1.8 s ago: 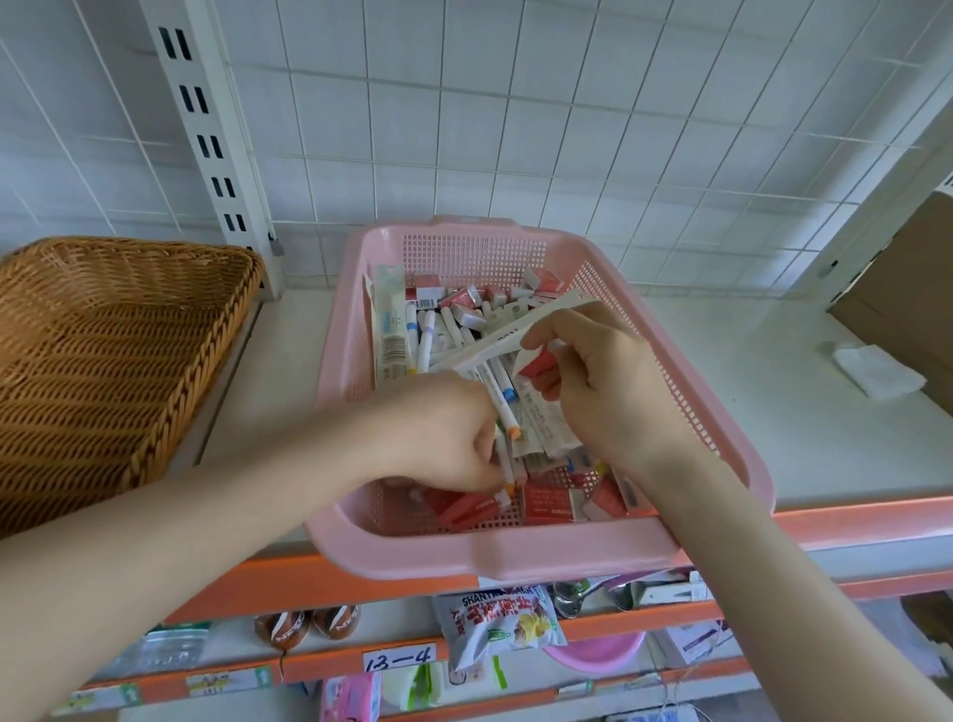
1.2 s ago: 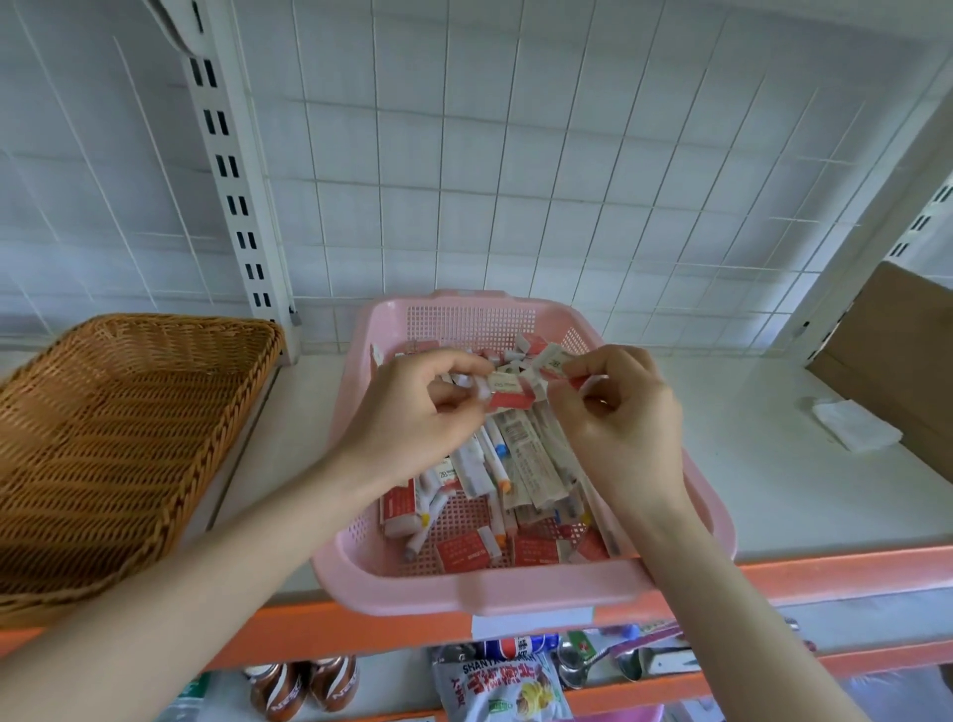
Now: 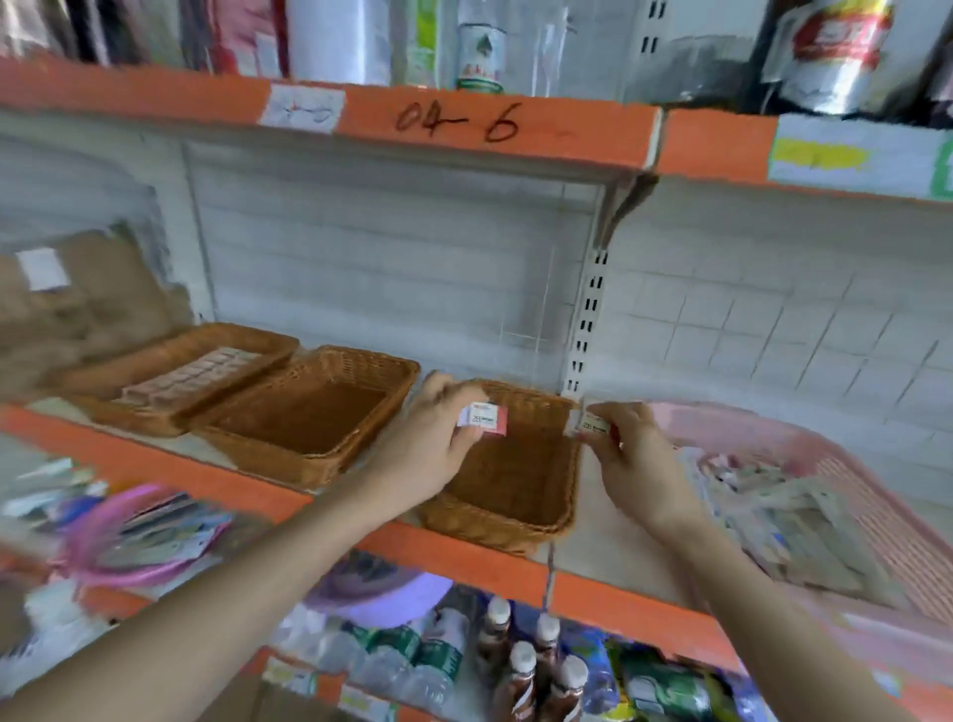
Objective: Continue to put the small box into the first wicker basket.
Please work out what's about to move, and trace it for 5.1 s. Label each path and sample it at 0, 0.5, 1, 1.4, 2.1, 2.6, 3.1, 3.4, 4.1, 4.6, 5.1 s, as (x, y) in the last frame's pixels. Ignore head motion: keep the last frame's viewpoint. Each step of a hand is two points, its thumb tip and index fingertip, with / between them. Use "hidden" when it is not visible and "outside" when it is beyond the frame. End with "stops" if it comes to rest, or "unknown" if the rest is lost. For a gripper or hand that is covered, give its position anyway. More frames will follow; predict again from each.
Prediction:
small red and white eraser box: (482, 417) outside outside (69, 355) (116, 379) hidden hidden hidden (124, 397) (128, 399) (116, 395)
small red and white eraser box: (590, 424) (156, 437) (86, 398) (156, 338) (155, 361) (150, 359) (149, 363) (140, 380) (129, 390) (132, 394) (133, 397)
left hand: (473, 425)/(483, 395) outside/(8, 415) outside (71, 353)/(84, 340) (126, 388)/(146, 380) (124, 398)/(137, 390) (124, 396)/(133, 391) (125, 395)/(134, 388) (127, 397)/(138, 391) (130, 397)/(148, 386) (125, 363)/(147, 362)
right hand: (587, 429)/(581, 414) (191, 433)/(196, 425) (123, 400)/(113, 398) (176, 344)/(179, 335) (180, 365)/(191, 359) (176, 364)/(186, 358) (174, 365)/(187, 357) (167, 377)/(178, 375) (151, 393)/(159, 389) (155, 395)/(164, 392) (162, 366)/(176, 357)

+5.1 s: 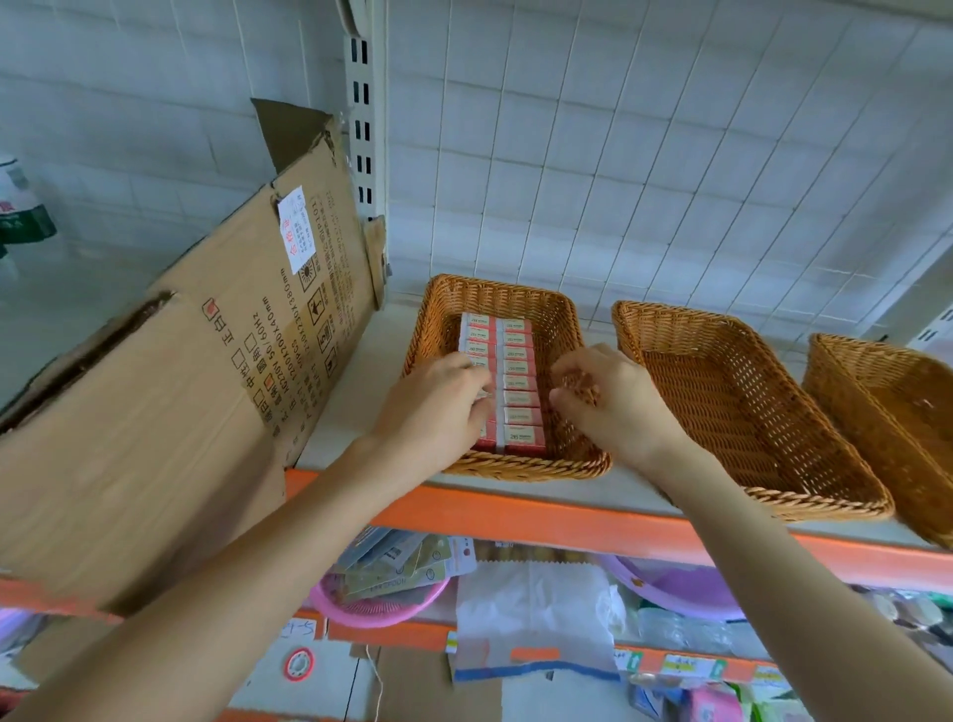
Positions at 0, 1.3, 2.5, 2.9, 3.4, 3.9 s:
left hand: (490, 388)/(492, 374) outside outside outside outside outside
right hand: (553, 386)/(549, 365) outside outside outside outside outside

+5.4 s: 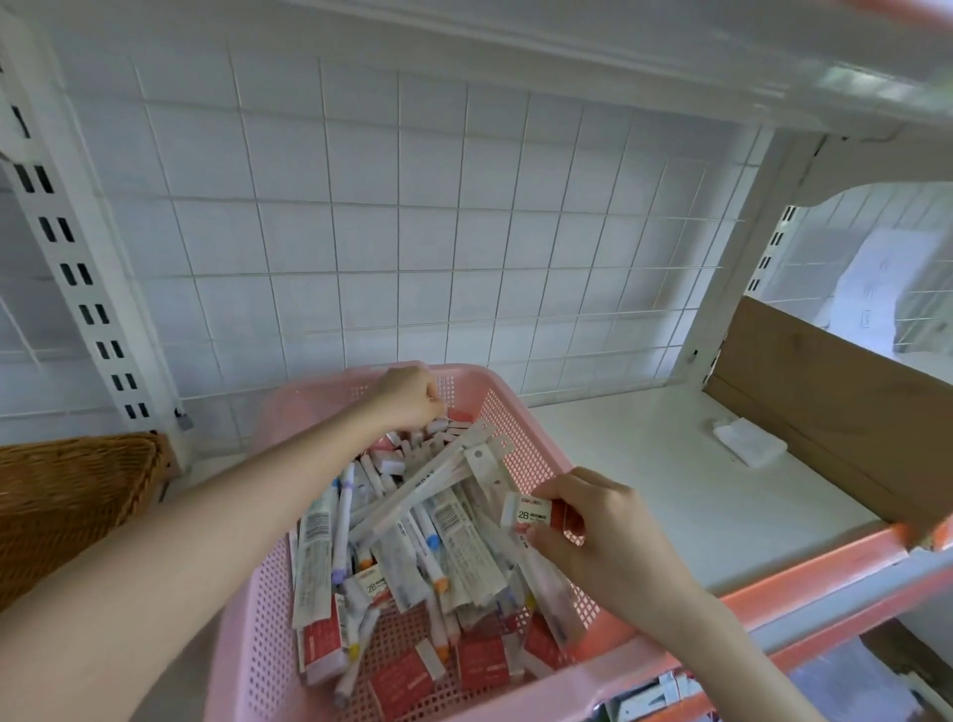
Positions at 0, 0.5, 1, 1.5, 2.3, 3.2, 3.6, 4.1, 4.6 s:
small red and white eraser box: (533, 512) (538, 508) (541, 512) (512, 513) outside hidden hidden outside outside
small red and white eraser box: (459, 417) (461, 414) (440, 386) (398, 484) hidden hidden hidden hidden outside
left hand: (438, 404)/(431, 417) (457, 410)/(438, 399) (432, 387)/(434, 378) (411, 517)/(424, 451) unknown
right hand: (524, 515)/(524, 494) (527, 507)/(524, 481) (530, 518)/(530, 498) (510, 513)/(493, 476) outside unknown

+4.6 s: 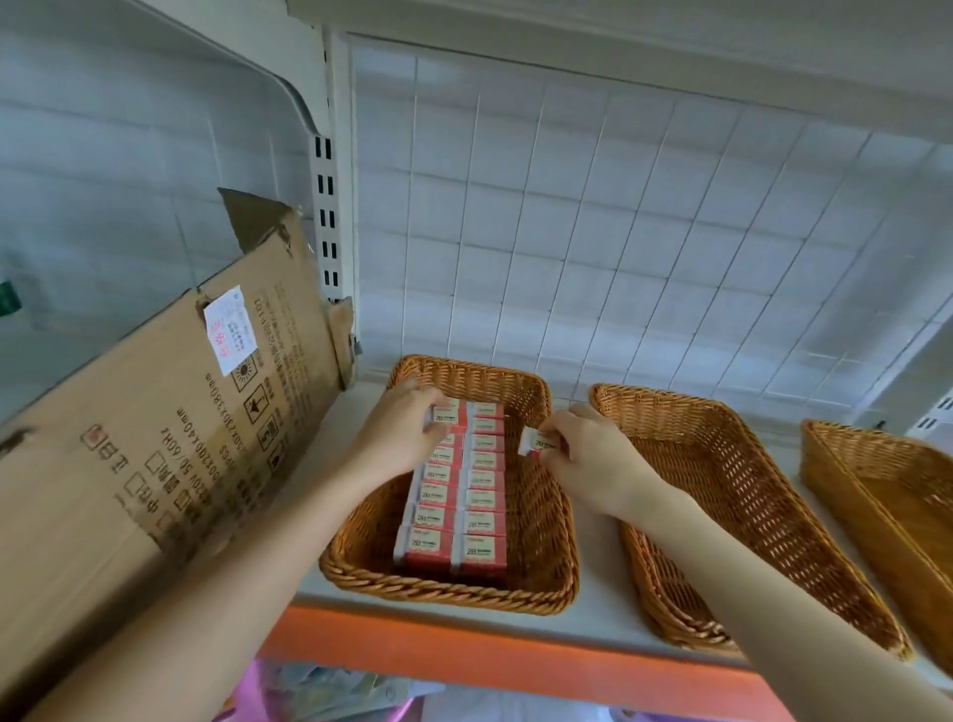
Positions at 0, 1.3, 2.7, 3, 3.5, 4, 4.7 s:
small red and white eraser box: (538, 444) (481, 405) (483, 403) (482, 403) (481, 403) (494, 405) (494, 405)
left hand: (449, 412)/(451, 388) (443, 412)/(446, 384) (457, 423)/(452, 386) (462, 426)/(454, 386) (466, 430)/(456, 388) (515, 423)/(499, 396) (804, 536)/(772, 491)
right hand: (541, 436)/(535, 420) (480, 399)/(481, 397) (488, 423)/(482, 408) (487, 422)/(482, 405) (488, 424)/(483, 407) (545, 419)/(537, 388) (863, 570)/(854, 524)

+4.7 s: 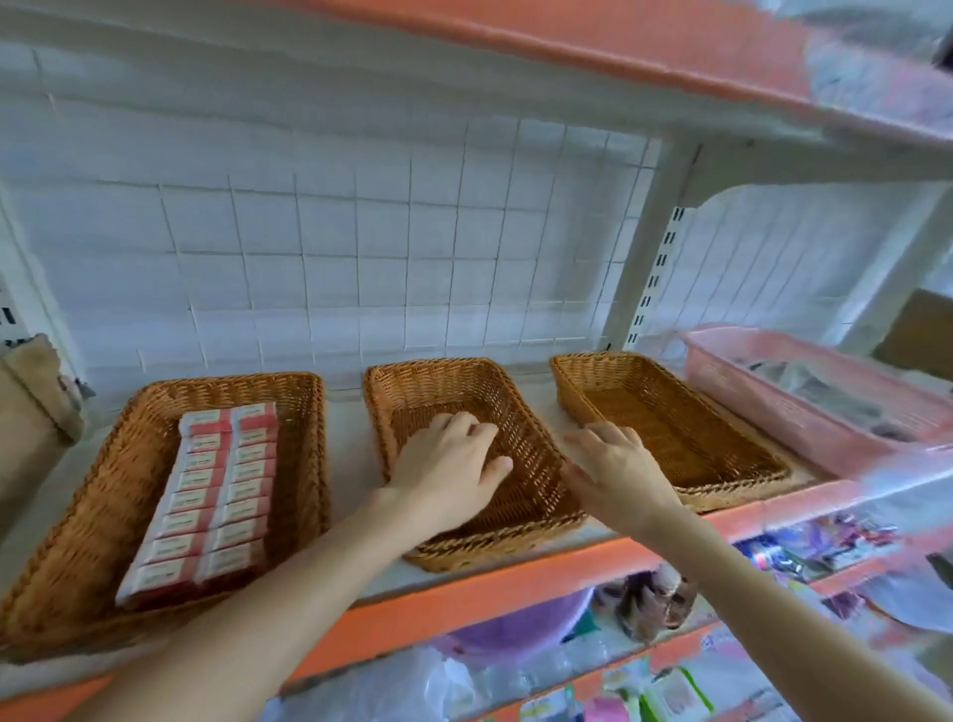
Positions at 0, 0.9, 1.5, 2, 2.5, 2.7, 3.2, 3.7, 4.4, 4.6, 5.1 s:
small red and white eraser box: hidden hidden hidden hidden (764, 356) (801, 351) (829, 330) (868, 351) (866, 365) (873, 363) (886, 359)
small red and white eraser box: hidden hidden hidden hidden (739, 361) (739, 361) (739, 361) (739, 361) (763, 345) (770, 341) (854, 342)
left hand: (512, 448)/(498, 419) (899, 470)/(865, 441) (810, 365)/(790, 348) (778, 358)/(755, 344) (776, 348)/(755, 334) (805, 351)/(791, 327) (831, 345)/(839, 324) (762, 341)/(755, 324) (712, 348)/(701, 353) (755, 326)/(757, 327) (843, 357)/(854, 332)
right hand: (563, 459)/(561, 427) outside (867, 376)/(855, 356) (748, 369)/(737, 375) (769, 344)/(782, 355) (808, 341)/(817, 351) (845, 330)/(841, 335) (863, 346)/(864, 343) (863, 378)/(858, 362) (868, 375)/(863, 361) (878, 374)/(880, 357)

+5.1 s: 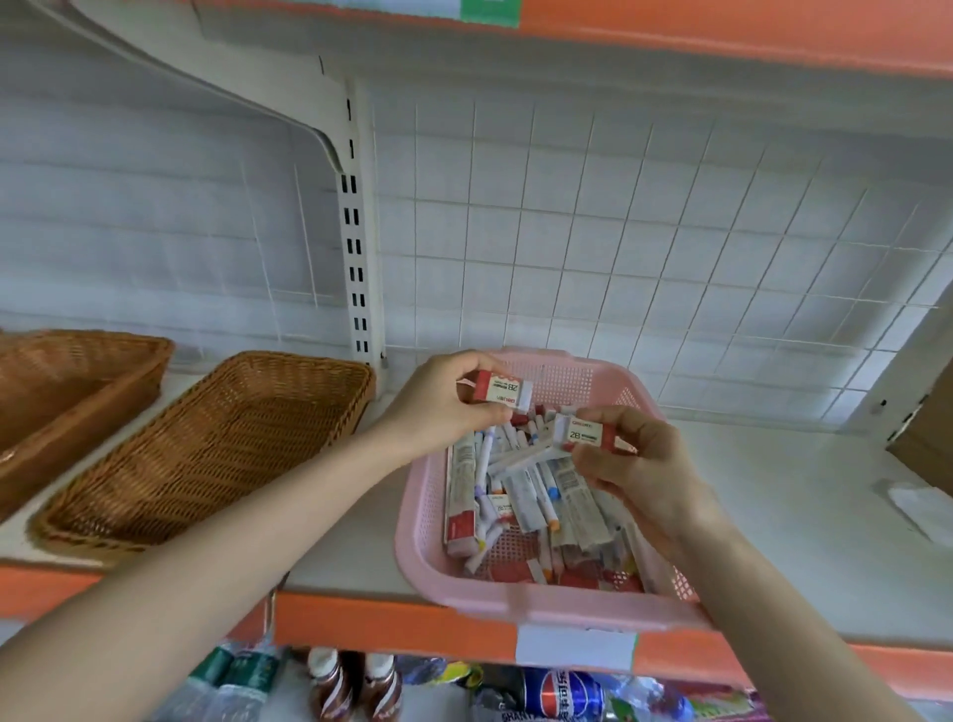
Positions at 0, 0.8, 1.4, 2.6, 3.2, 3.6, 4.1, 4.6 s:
small red and white eraser box: (584, 433) outside outside outside outside outside outside outside
small red and white eraser box: (503, 392) outside outside outside outside outside outside outside
left hand: (511, 414)/(521, 376) outside outside outside outside outside outside outside
right hand: (565, 456)/(570, 427) outside outside outside outside outside outside outside

